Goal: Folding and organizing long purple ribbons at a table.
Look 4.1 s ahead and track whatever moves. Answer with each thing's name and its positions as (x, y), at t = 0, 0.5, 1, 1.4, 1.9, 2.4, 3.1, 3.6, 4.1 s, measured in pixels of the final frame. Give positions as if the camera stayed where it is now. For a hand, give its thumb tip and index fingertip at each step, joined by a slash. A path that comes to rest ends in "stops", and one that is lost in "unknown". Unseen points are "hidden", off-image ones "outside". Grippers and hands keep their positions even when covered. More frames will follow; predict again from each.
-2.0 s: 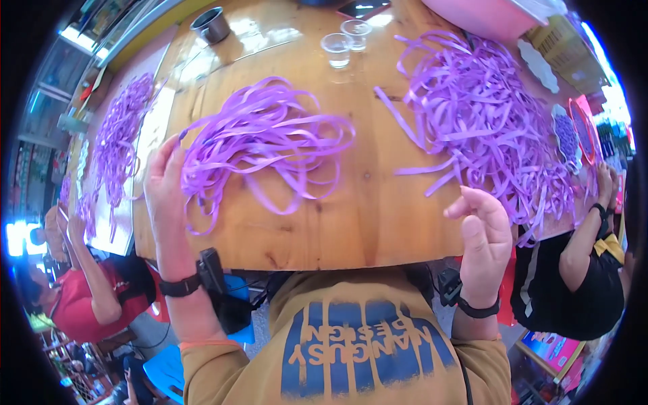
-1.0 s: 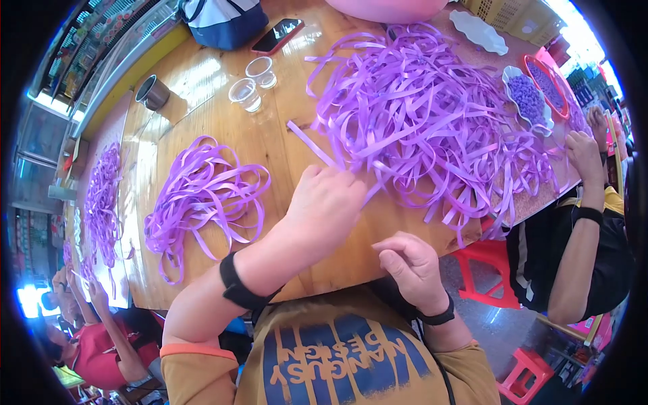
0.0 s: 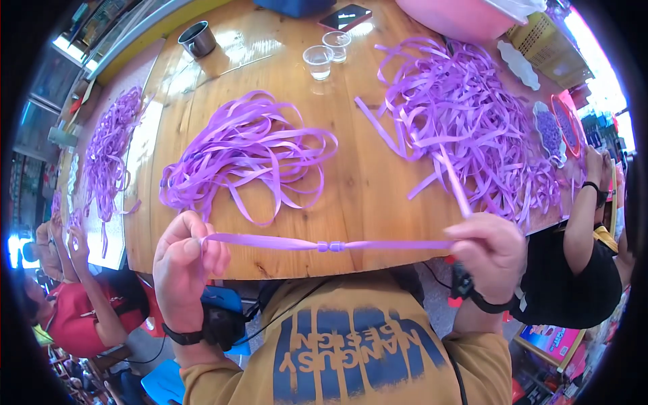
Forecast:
purple ribbon with beads: (349, 246) (395, 212) (421, 228) (430, 232) (396, 236) (348, 273) (330, 275) (326, 280) (383, 226)
left hand: (189, 242)/(198, 244) (367, 267)/(363, 260) (332, 64)/(322, 52) (325, 74)/(314, 63) (352, 227)/(359, 212) (334, 284)/(331, 280) (319, 278)/(318, 268) (318, 292)/(322, 286) (334, 278)/(331, 275)
right hand: (458, 246)/(458, 234) (401, 272)/(401, 219) (425, 233)/(418, 227) (450, 233)/(441, 224) (414, 238)/(408, 228) (352, 284)/(344, 249) (334, 278)/(334, 271) (331, 283)/(328, 277) (345, 275)/(344, 263)

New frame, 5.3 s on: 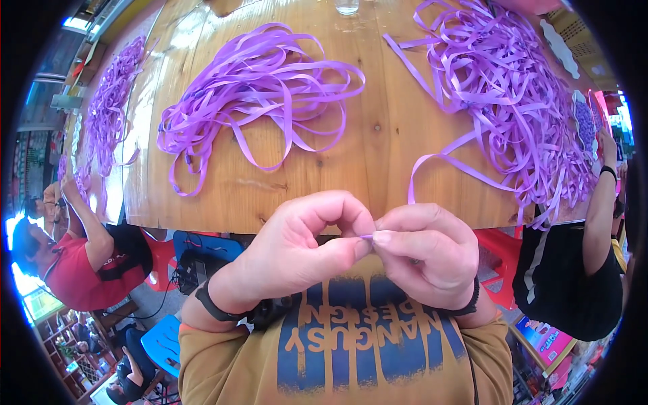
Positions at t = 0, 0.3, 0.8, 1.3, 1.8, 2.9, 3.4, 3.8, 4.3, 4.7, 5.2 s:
purple ribbon with beads: (371, 237) (380, 233) (390, 238) (379, 237) (360, 239) (415, 250) (331, 228) (328, 249) (312, 304) (292, 295) (320, 266)
small tangle of purple ribbons: hidden hidden hidden hidden hidden (414, 61) (388, 98) (342, 106) (370, 131) (380, 175) (537, 71)
left hand: (364, 251)/(365, 237) (362, 245)/(370, 234) (362, 238)/(369, 229) (345, 238)/(350, 233) (336, 242)/(343, 236) (377, 271)/(391, 253) (215, 235)/(218, 232) (213, 259)/(218, 254) (242, 371)/(256, 366) (199, 365)/(206, 358) (194, 349)/(202, 339)
right hand: (383, 240)/(380, 235) (386, 232)/(388, 226) (387, 234)/(390, 227) (374, 238)/(374, 231) (372, 242)/(373, 238) (579, 222)/(565, 217) (602, 179)/(593, 179) (577, 209)/(571, 205) (358, 200)/(338, 146) (413, 164)/(392, 141) (578, 70)/(575, 52)

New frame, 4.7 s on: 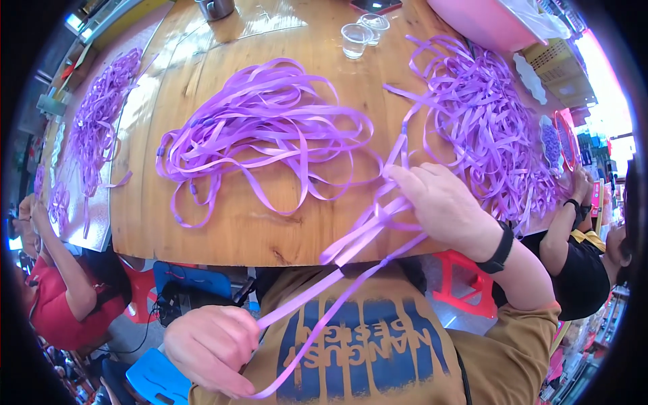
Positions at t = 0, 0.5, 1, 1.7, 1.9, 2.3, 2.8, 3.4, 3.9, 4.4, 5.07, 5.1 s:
purple ribbon with beads: (329, 314) (351, 286) (370, 267) (273, 264) stops
small clear plastic cup: (372, 29) (372, 29) (372, 29) (372, 29) (376, 30) (377, 31) (384, 21) (380, 21) (374, 23) (372, 27) (399, 40) (401, 41)
small tangle of purple ribbons: (385, 208) (510, 107) hidden hidden hidden hidden hidden hidden hidden hidden hidden hidden
left hand: (242, 394)/(249, 386) (233, 379)/(242, 367) (257, 298)/(262, 294) (236, 265)/(244, 265) stops
right hand: (412, 198)/(396, 178) (548, 105)/(546, 90) (477, 126)/(471, 100) (384, 47)/(392, 16) (377, 45)/(384, 19) (376, 42)/(381, 25) (382, 33)/(386, 10) (389, 35)/(378, 8) (387, 34)/(372, 14) (382, 38)/(364, 24) (395, 42)/(411, 24) (395, 43)/(411, 25)

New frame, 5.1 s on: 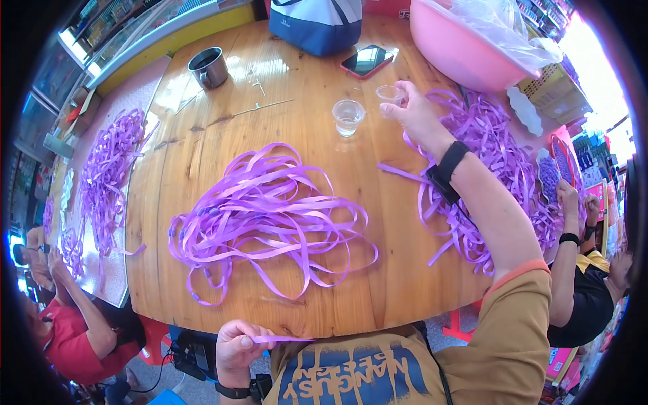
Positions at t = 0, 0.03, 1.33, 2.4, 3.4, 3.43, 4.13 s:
purple ribbon with beads: (278, 338) (279, 339) (452, 306) (457, 319) (416, 304) (412, 302) (424, 319)
left hand: (246, 342)/(253, 342) (246, 342)/(253, 342) (351, 142)/(342, 113) (449, 323)/(451, 311) (174, 273)/(181, 279) (174, 274)/(181, 280) (349, 348)/(348, 346)
right hand: (384, 106)/(399, 81) (384, 108)/(399, 82) (458, 336)/(452, 326) (465, 320)/(458, 318) (523, 292)/(513, 283) (523, 286)/(515, 277) (360, 354)/(357, 332)

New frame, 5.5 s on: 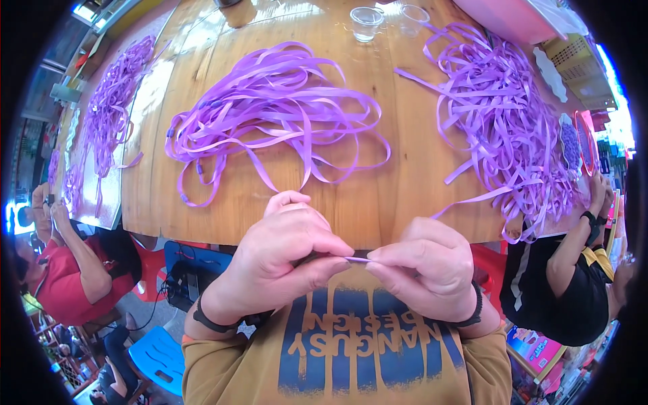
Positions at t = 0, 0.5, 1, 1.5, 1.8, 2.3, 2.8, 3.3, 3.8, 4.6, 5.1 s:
purple ribbon with beads: (360, 260) (345, 264) (353, 245) (364, 254) (369, 260) (372, 249) (396, 253) (387, 252) (389, 253) (371, 258) (362, 271)
left hand: (341, 266)/(339, 258) (334, 276)/(339, 275) (344, 242)/(341, 233) (352, 268)/(356, 258) (359, 268)/(359, 261) (369, 261)/(369, 248) (371, 256)/(380, 249) (365, 256)/(377, 246) (361, 256)/(365, 247) (342, 255)/(358, 243) (340, 274)/(346, 267)
right hand: (373, 265)/(377, 257) (355, 265)/(359, 256) (357, 247)/(362, 243) (368, 259)/(366, 246) (374, 262)/(376, 255) (385, 257)/(378, 248) (389, 252)/(392, 242) (392, 251)/(394, 244) (383, 251)/(389, 241) (377, 265)/(382, 261) (365, 277)/(368, 277)

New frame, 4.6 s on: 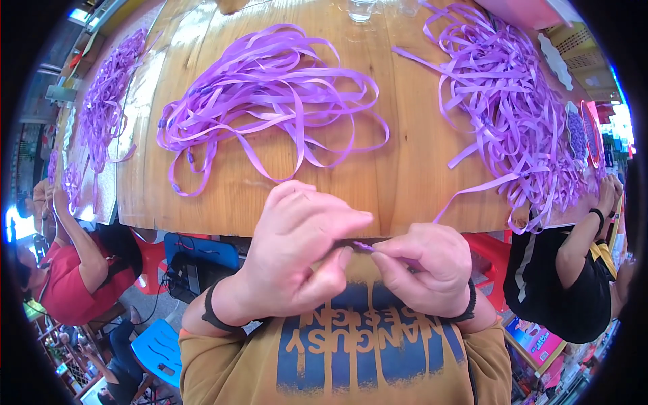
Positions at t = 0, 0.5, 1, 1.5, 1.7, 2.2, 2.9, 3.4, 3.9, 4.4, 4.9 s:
purple ribbon with beads: (369, 248) (360, 262) (343, 211) (326, 190) (364, 186) (312, 177) (312, 178) (274, 196) (295, 235) (321, 238) (370, 229)
left hand: (337, 245)/(354, 232) (336, 266)/(341, 258) (225, 214)/(237, 211) (139, 155)/(144, 149) (199, 157)/(191, 135) (388, 255)/(405, 244) (375, 267)/(379, 252) (129, 210)/(133, 202) (112, 237)/(110, 221) (119, 235)/(117, 235) (128, 222)/(127, 219)
right hand: (375, 256)/(380, 252) (363, 269)/(365, 268) (409, 246)/(408, 228) (477, 233)/(467, 213) (476, 223)/(427, 194) (427, 240)/(387, 195) (412, 259)/(402, 265) (588, 191)/(579, 193) (586, 205)/(585, 211) (570, 212)/(574, 209) (578, 210)/(572, 220)

